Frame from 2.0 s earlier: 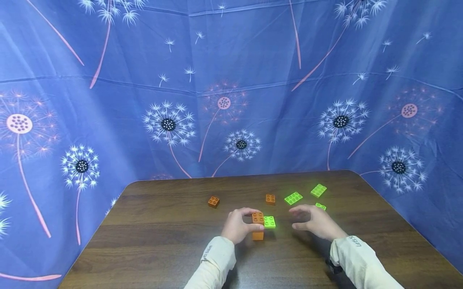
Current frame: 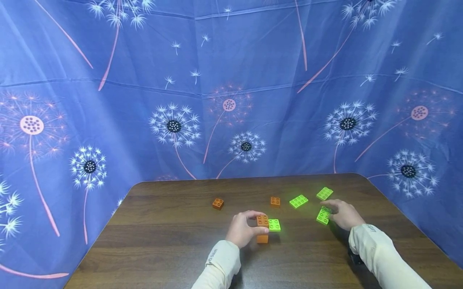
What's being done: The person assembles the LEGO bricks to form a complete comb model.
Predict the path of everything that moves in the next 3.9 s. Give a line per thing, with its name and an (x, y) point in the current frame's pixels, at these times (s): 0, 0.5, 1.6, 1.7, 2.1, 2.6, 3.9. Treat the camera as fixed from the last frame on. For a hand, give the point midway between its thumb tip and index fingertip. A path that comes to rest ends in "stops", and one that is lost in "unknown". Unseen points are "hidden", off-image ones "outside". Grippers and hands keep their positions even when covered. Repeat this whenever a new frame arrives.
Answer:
lime green 2x4 LEGO plate: (324, 215) (324, 216) (317, 220) (317, 220) (316, 219) (314, 215) (303, 211)
right hand: (332, 212) (331, 214) (322, 224) (322, 224) (320, 223) (318, 218) (305, 213)

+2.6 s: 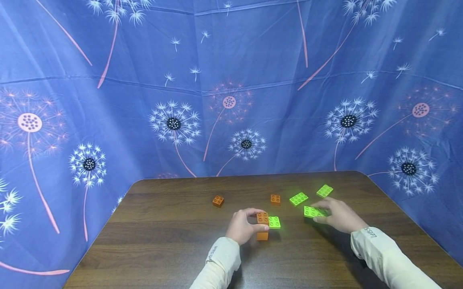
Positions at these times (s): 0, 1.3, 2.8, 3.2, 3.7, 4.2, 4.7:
lime green 2x4 LEGO plate: (314, 213) (303, 209) (282, 210) (274, 211) (271, 213) stops
right hand: (318, 216) (305, 211) (283, 212) (276, 214) (272, 216) (270, 218) (269, 220)

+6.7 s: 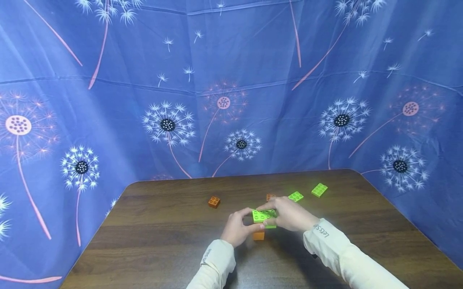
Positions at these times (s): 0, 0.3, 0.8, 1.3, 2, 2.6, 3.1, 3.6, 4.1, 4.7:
right hand: (264, 219) (265, 219) (276, 219) (288, 217) (288, 212) (284, 208) (281, 204) (279, 202) stops

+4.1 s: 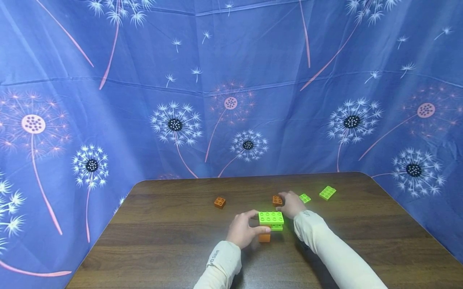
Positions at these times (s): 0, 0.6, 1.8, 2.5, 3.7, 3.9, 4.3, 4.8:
orange 2x2 LEGO brick: (277, 201) (277, 201) (279, 196) (273, 199) (267, 210) (266, 210) stops
right hand: (283, 204) (283, 206) (284, 198) (277, 201) (270, 212) (269, 213) stops

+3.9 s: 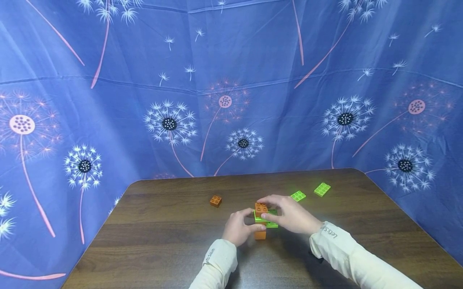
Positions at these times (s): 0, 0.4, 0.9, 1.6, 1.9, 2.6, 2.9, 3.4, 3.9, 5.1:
right hand: (264, 211) (264, 212) (264, 214) (265, 215) (264, 215) (264, 214) (269, 213) (283, 207) (302, 204) (308, 199)

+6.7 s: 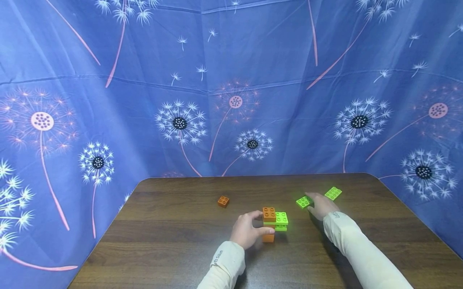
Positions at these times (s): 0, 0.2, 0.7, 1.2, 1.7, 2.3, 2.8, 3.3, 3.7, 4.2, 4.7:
lime green 2x4 LEGO plate: (305, 201) (306, 203) (306, 206) (306, 207) (305, 207) (303, 204) (294, 201) (288, 201) (283, 203) (278, 208) (277, 209)
right hand: (313, 203) (314, 205) (313, 209) (313, 210) (311, 209) (308, 206) (301, 202) (292, 200) (286, 204) (281, 209) (279, 212)

